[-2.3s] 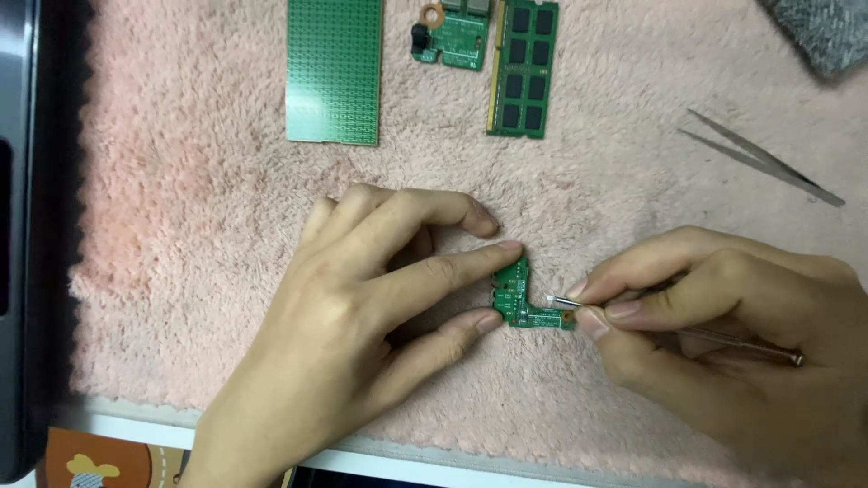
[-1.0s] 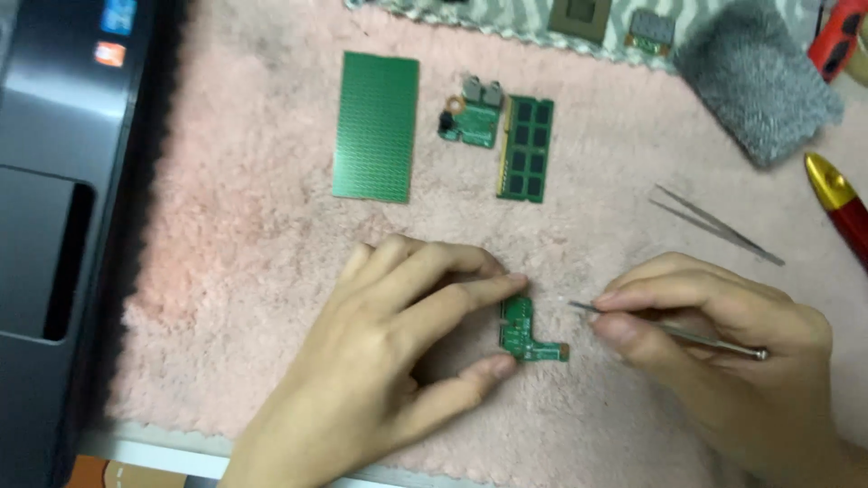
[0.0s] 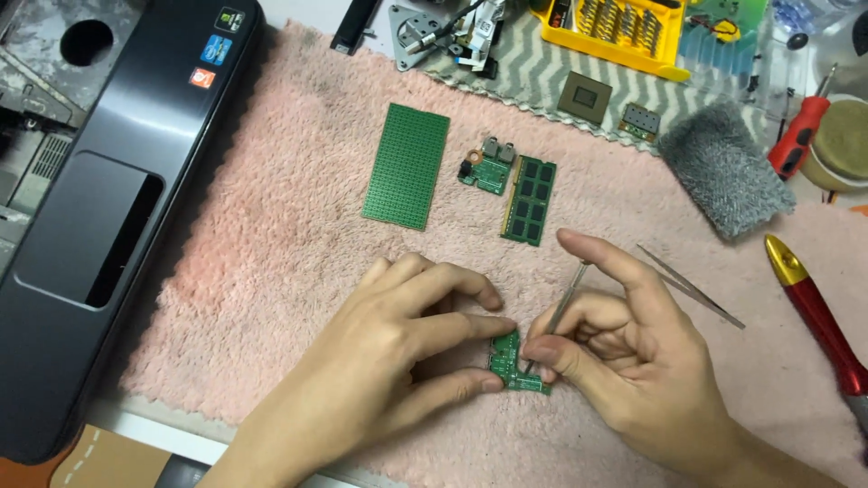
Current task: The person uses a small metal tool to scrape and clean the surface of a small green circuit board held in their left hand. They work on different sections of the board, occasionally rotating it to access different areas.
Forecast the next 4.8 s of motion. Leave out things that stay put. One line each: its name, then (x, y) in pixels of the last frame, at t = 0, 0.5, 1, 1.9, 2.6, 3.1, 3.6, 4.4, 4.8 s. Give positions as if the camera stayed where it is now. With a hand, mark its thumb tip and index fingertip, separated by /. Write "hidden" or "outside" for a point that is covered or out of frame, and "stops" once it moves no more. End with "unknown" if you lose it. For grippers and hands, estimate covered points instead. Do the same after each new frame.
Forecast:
thin metal scraping tool: (557, 314) (547, 321) (574, 304) (551, 309) stops
right hand: (534, 351)/(565, 233) (517, 354)/(549, 258) (545, 338)/(582, 226) (531, 364)/(556, 237) (531, 367)/(556, 250) stops

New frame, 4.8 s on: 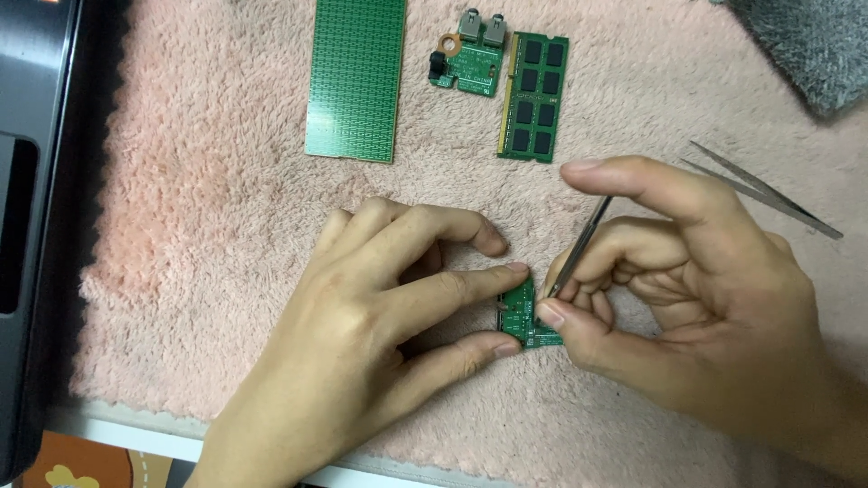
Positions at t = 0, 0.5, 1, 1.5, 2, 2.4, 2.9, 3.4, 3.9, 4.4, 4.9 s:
right hand: (548, 325)/(571, 176) (548, 325)/(570, 180) (547, 329)/(569, 182) (549, 326)/(574, 180) (547, 325)/(573, 179) (546, 326)/(573, 183) (547, 326)/(570, 183) (544, 329)/(566, 186) (542, 330)/(561, 193) (545, 333)/(564, 195) (547, 329)/(570, 190)

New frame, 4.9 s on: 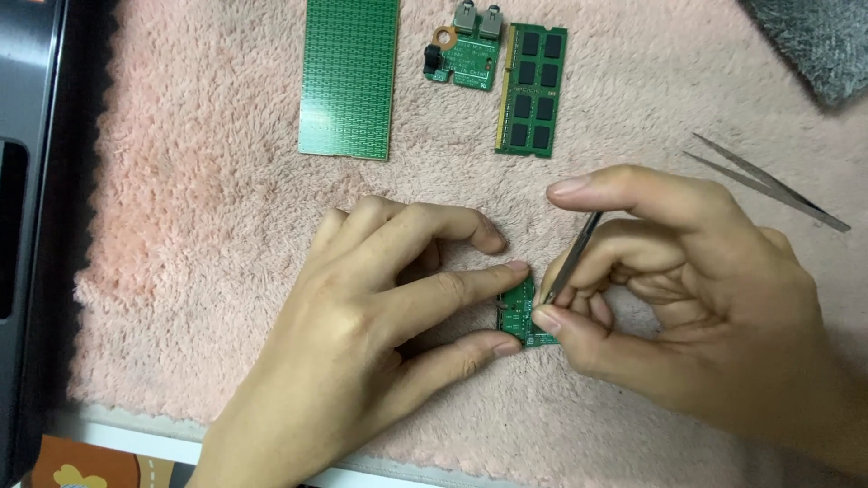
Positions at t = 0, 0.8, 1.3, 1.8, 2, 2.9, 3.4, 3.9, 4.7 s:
thin metal scraping tool: (570, 266) (571, 260) (567, 263) (567, 270) (567, 269) (568, 268) (566, 272) (643, 350) (562, 353)
left hand: (515, 344)/(527, 275) (514, 346)/(527, 276) (515, 344)/(527, 275) (512, 341)/(526, 276) (511, 339)/(526, 274) (512, 338)/(527, 274) (509, 338)/(525, 277) (503, 347)/(508, 278) (504, 345)/(511, 274)
right hand: (548, 327)/(569, 185) (545, 337)/(563, 192) (543, 331)/(561, 186) (540, 334)/(561, 189) (539, 333)/(560, 190) (542, 337)/(566, 185) (542, 342)/(563, 187) (578, 356)/(658, 376) (587, 373)/(563, 348)

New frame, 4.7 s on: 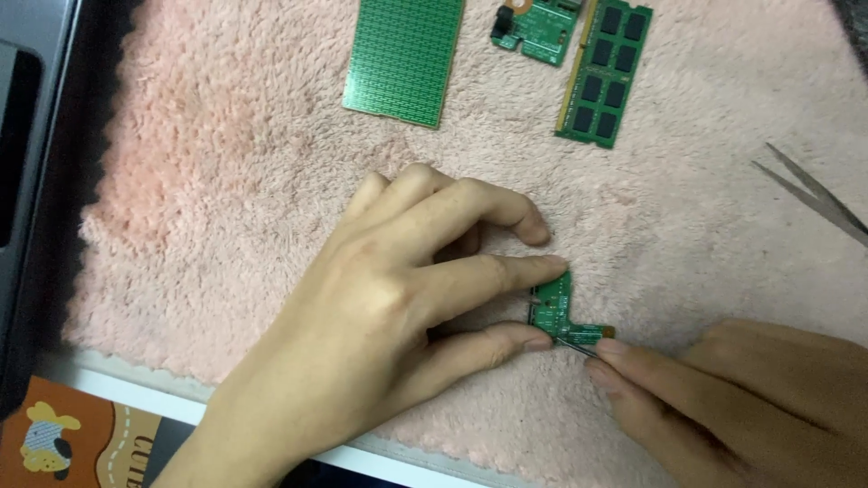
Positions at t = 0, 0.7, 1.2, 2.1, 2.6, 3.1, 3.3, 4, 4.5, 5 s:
thin metal scraping tool: (594, 354) (603, 356) (562, 336) (561, 332) (561, 337) (563, 337) (563, 338) (558, 336) (717, 347) (686, 374)
right hand: (618, 377)/(599, 349) (617, 346)/(577, 341) (600, 372)/(575, 344) (597, 374)/(578, 342) (601, 377)/(579, 343) (599, 369)/(576, 343) (601, 366)/(578, 344) (598, 376)/(577, 339) (644, 330)/(637, 295) (615, 348)/(590, 317)

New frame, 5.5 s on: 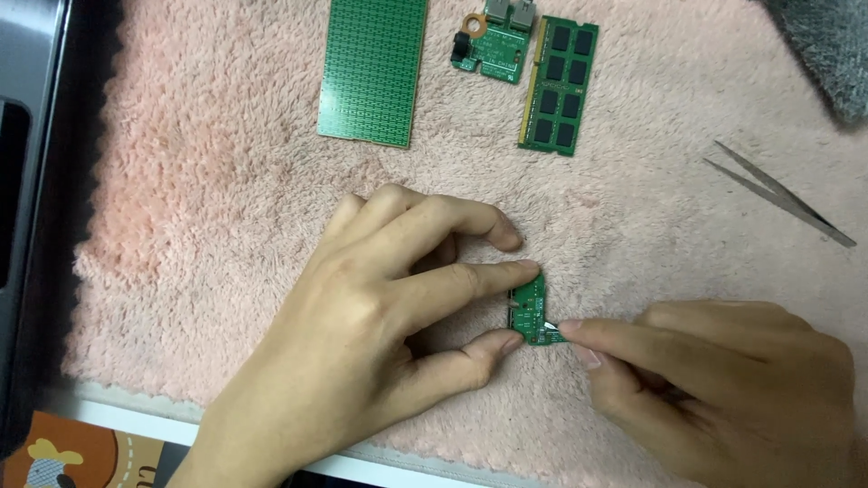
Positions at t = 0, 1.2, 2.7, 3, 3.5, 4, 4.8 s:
small L-shaped green circuit board: (533, 319) (538, 318) (551, 345) (541, 341) (543, 337) (547, 321) (549, 318)
thin metal scraping tool: (631, 362) (595, 348) (677, 330) (674, 341) (663, 355) (635, 351) (632, 351)
left hand: (520, 342)/(539, 276) (526, 338)/(544, 276) (531, 378)/(535, 299) (531, 381)/(519, 302) (541, 375)/(533, 310) (539, 348)/(521, 310) (542, 344)/(527, 302)
right hand: (594, 327)/(560, 323) (592, 324)/(562, 321) (622, 317)/(605, 296) (611, 327)/(603, 305) (596, 332)/(587, 319) (586, 326)/(574, 320) (584, 328)/(573, 318)

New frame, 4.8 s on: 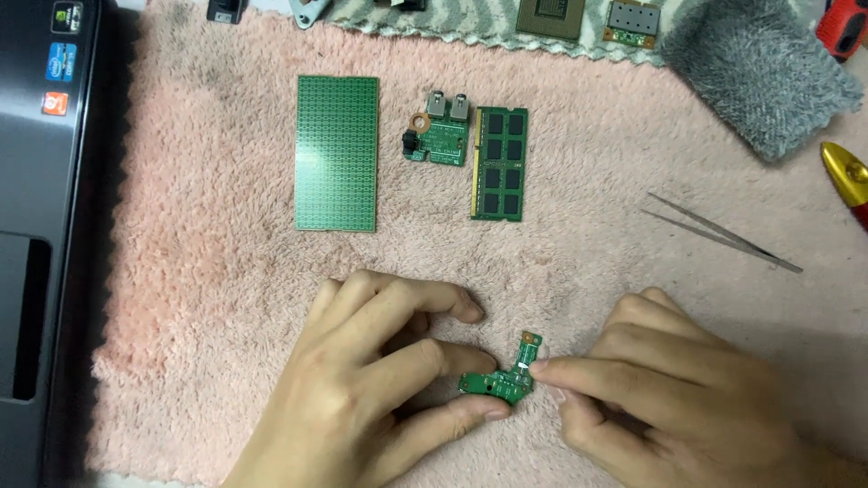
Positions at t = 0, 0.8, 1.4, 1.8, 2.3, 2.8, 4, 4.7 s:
small L-shaped green circuit board: (507, 381) (499, 387) (492, 388) (492, 387) (493, 388) (490, 390) (492, 394) outside
thin metal scraping tool: (597, 400) (592, 440) (568, 431) (580, 437) (580, 439) (574, 436) (580, 440) (672, 420)
left hand: (502, 407)/(488, 366) (498, 418)/(481, 376) (486, 411)/(477, 377) (489, 413)/(476, 379) (490, 412)/(476, 378) (488, 415)/(475, 381) (488, 422)/(477, 387) outside
right hand: (553, 380)/(540, 372) (551, 390)/(524, 397) (539, 398)/(514, 399) (536, 402)/(514, 401) (537, 403)/(511, 401) (543, 398)/(512, 404) (539, 394)/(511, 405) (630, 415)/(591, 412)

